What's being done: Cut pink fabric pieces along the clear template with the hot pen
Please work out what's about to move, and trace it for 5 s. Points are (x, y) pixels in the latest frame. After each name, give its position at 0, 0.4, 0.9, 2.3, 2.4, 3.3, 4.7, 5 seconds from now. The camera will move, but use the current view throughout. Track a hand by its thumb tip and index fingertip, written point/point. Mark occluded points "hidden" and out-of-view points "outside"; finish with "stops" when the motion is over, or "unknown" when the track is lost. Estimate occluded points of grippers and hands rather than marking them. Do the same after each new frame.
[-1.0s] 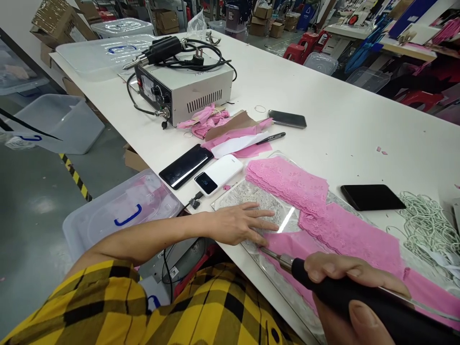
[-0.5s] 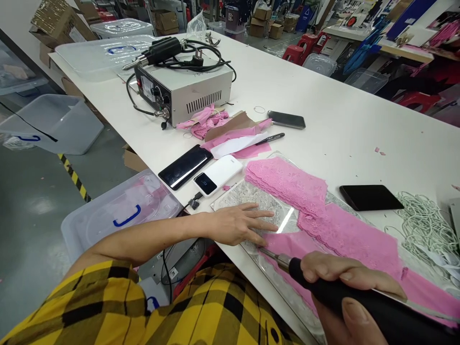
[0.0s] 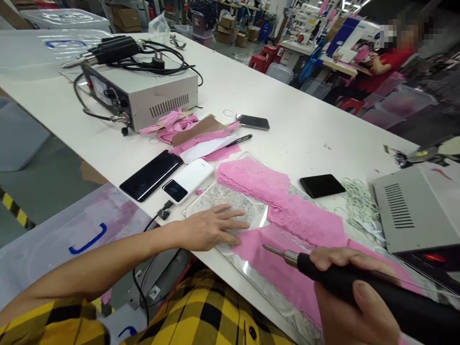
black hot pen with metal tip: (392, 297) (423, 304) outside outside outside outside (439, 309) (402, 269)
left hand: (225, 236)/(240, 244) (223, 232)/(240, 244) (221, 230)/(241, 242) (292, 256)/(290, 255) (302, 276)/(304, 273) (277, 279)/(294, 267) (247, 263)/(260, 247) (235, 263)/(248, 249)
right hand: (358, 286)/(356, 267) (377, 284)/(374, 265) (410, 279)/(411, 262) outside outside outside (437, 308)/(444, 290) (367, 249)/(368, 238)

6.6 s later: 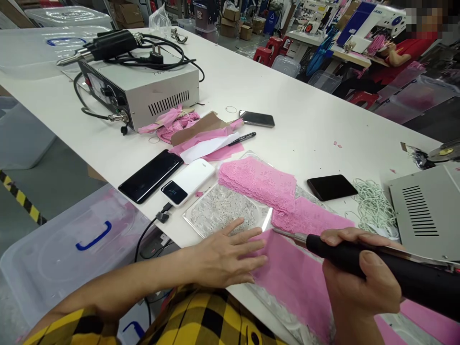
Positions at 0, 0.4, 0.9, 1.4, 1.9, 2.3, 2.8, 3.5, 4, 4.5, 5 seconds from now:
black hot pen with metal tip: (392, 269) (392, 269) (389, 268) (381, 277) (373, 269) (365, 272) (352, 274) (357, 271) (354, 270) (332, 274) (327, 272)
left hand: (255, 282)/(265, 259) (259, 284)/(267, 256) (258, 286)/(267, 256) (229, 286)/(240, 260) (226, 287)/(238, 262) (226, 289)/(238, 264) (224, 294)/(237, 265) (221, 295)/(236, 269) (222, 295)/(235, 268) (222, 299)/(235, 270) (221, 297)/(234, 271)
right hand: (362, 257)/(364, 243) (362, 256)/(366, 243) (357, 255)/(361, 244) (354, 262)/(354, 247) (347, 258)/(348, 246) (337, 260)/(339, 247) (329, 261)/(330, 248) (339, 264)/(337, 246) (329, 259)/(331, 247) (310, 263)/(309, 248) (307, 261)/(308, 249)

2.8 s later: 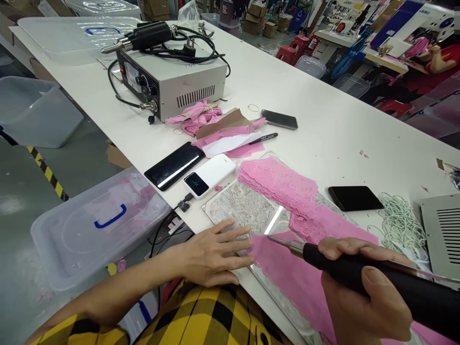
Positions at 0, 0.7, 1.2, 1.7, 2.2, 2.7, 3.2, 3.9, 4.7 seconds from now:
black hot pen with metal tip: (390, 286) (395, 284) (392, 282) (369, 282) (364, 279) (370, 287) outside outside outside
left hand: (239, 286)/(253, 261) (236, 287)/(251, 264) (237, 287)/(251, 263) (238, 291)/(251, 265) (237, 289)/(250, 266) (237, 287)/(251, 266) (261, 271)/(281, 265) (285, 277)/(294, 256) (281, 275)/(295, 257)
right hand: (363, 269)/(364, 257) (373, 274)/(371, 256) (362, 268)/(365, 255) (342, 268)/(342, 253) (339, 265)/(342, 253) (331, 267)/(330, 256) outside (454, 312)/(447, 288) outside

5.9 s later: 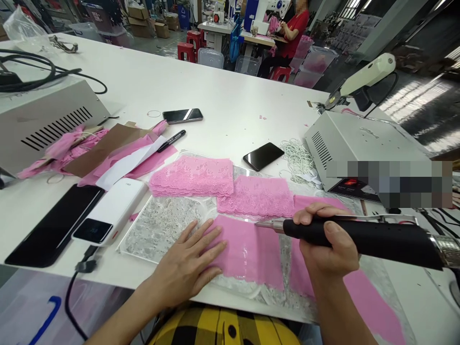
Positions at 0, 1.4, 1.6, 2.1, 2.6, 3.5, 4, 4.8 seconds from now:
black hot pen with metal tip: (359, 238) (418, 273) (429, 285) (434, 296) outside (455, 269) (458, 278) outside
left hand: (218, 264)/(227, 243) (217, 260)/(229, 242) (216, 261)/(230, 242) (217, 261)/(231, 242) (273, 287)/(286, 274) (311, 308)/(311, 292) (306, 311)/(307, 294) (312, 323)/(308, 301)
right hand: (328, 227)/(322, 217) (373, 255)/(364, 243) (391, 270)/(376, 253) (385, 277)/(371, 263) (459, 281)/(447, 262) (402, 249)/(396, 236) (414, 260)/(406, 248) (436, 282)/(412, 265)

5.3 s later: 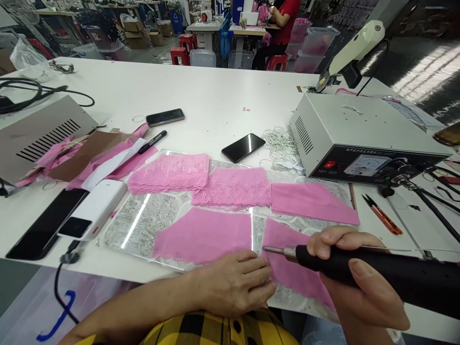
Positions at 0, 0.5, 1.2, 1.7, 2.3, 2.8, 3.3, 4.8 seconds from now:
black hot pen with metal tip: (387, 271) outside outside outside outside outside outside hidden
left hand: (272, 308)/(270, 288) (268, 283)/(277, 259) (266, 284)/(277, 260) (263, 279)/(276, 259) (258, 275)/(276, 258) (260, 273)/(276, 257) (259, 271)/(276, 256) (255, 267)/(277, 254)
right hand: (353, 260)/(342, 249) (440, 277)/(431, 258) (407, 258)/(404, 249) outside outside outside outside outside

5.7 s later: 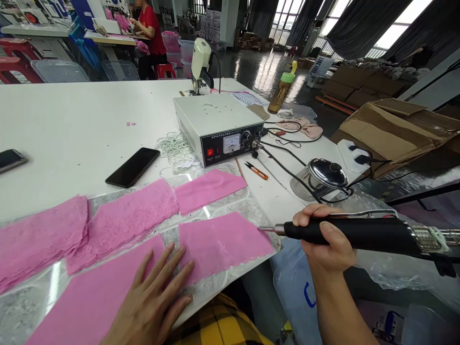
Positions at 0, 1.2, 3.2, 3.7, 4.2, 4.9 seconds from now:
black hot pen with metal tip: (356, 233) (386, 249) (294, 229) (294, 229) (294, 229) hidden
pink lace fabric piece: (221, 242) (221, 242) (221, 242) (200, 253) (125, 305) (122, 311)
left hand: (183, 290)/(194, 261) (183, 292)/(194, 262) (275, 257)/(266, 258) (197, 221)/(198, 223) outside outside
right hand: (322, 224)/(318, 216) (352, 239)/(343, 229) unknown

